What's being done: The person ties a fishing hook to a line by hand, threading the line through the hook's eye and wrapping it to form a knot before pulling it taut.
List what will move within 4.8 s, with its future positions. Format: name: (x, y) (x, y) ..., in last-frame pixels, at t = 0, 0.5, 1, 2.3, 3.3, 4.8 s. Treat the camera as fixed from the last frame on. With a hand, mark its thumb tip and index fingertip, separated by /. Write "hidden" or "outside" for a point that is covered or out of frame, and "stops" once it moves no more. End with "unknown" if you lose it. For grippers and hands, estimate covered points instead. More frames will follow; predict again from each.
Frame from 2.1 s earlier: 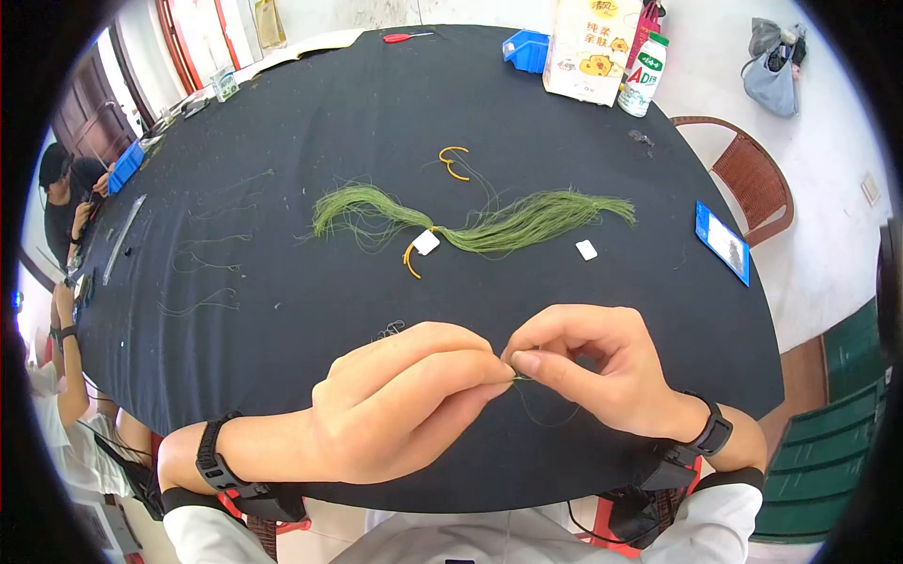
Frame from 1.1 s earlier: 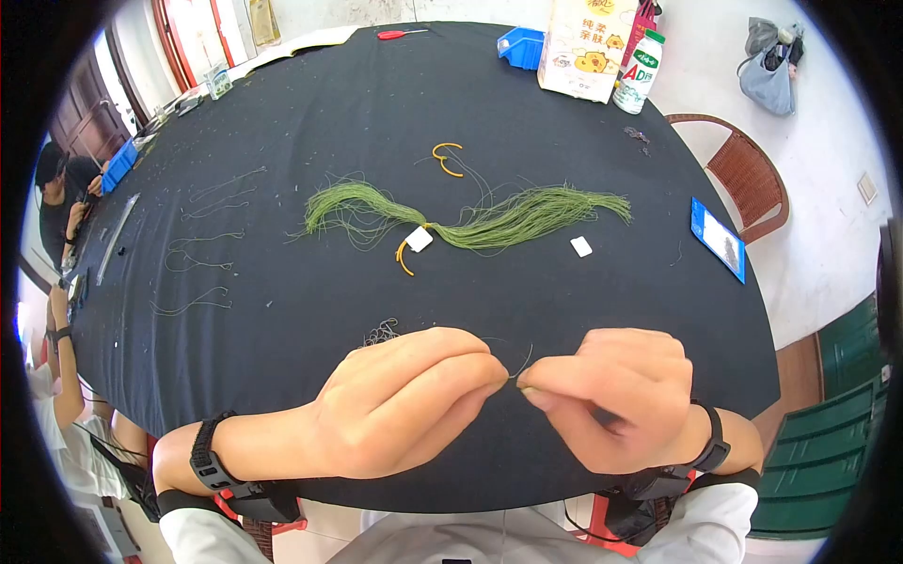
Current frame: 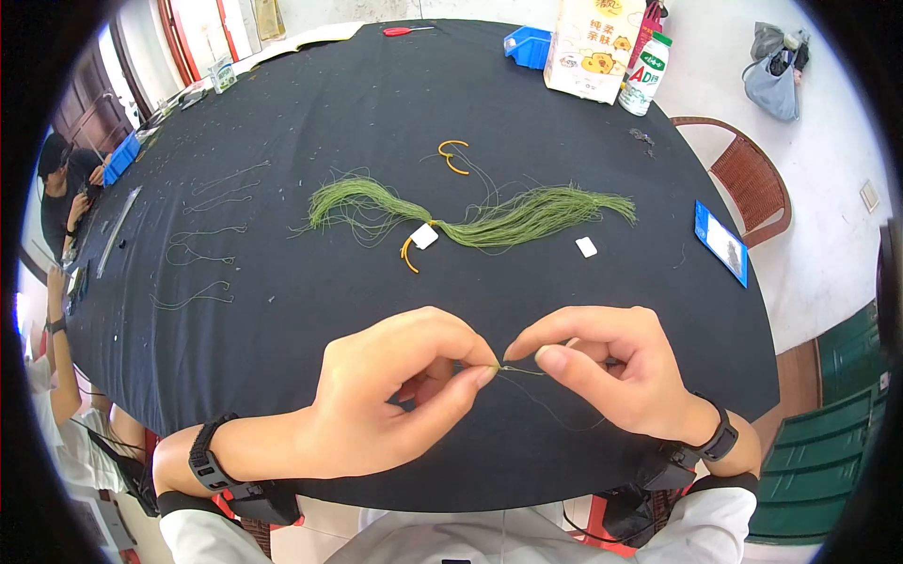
small metal fishing hook: (501, 367) (489, 352) (498, 367) (505, 368) (496, 360) (498, 360)
single strand of green fishing line: (533, 393) (527, 370) (525, 368) (508, 368) (506, 360) (512, 362)
left hand: (475, 374)/(485, 361) (452, 362)/(468, 350) (465, 374)/(483, 362) (479, 380)/(492, 361) (465, 367)/(481, 356) (470, 367)/(477, 358)
right hand: (536, 362)/(525, 359) (541, 362)/(539, 349) (535, 351)/(532, 289) (522, 379)/(520, 367) (523, 368)/(521, 355) (528, 365)/(518, 365)

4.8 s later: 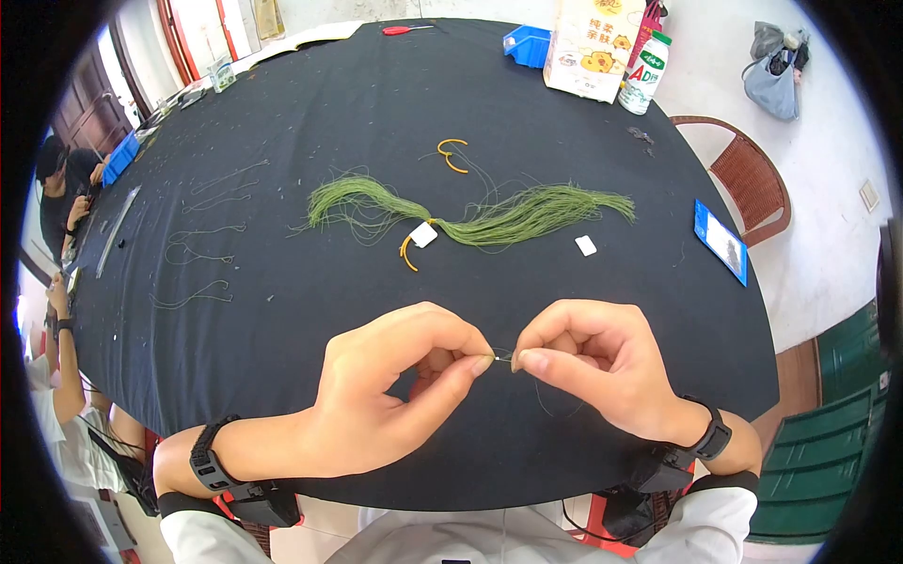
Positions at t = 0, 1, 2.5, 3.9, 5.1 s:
single strand of green fishing line: (511, 360) (536, 383) (511, 331) (518, 328) (487, 342)
left hand: (468, 364)/(476, 356) (480, 364)/(486, 353) (470, 384)/(488, 364) (466, 385)/(484, 365) (462, 385)/(490, 379)
right hand: (527, 362)/(516, 363) (520, 347)/(509, 340) (533, 365)/(536, 344) (533, 427)/(512, 395) (508, 385)/(488, 373)

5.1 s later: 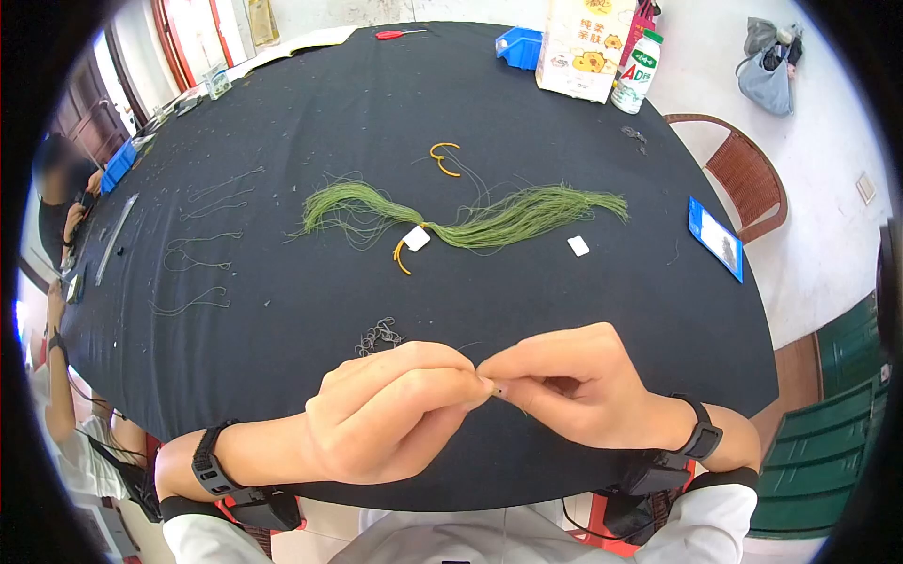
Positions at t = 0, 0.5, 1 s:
single strand of green fishing line: (477, 344) (512, 344) (487, 351)
right hand: (499, 387)/(479, 376) (533, 410)/(522, 384) (503, 396)/(492, 380)

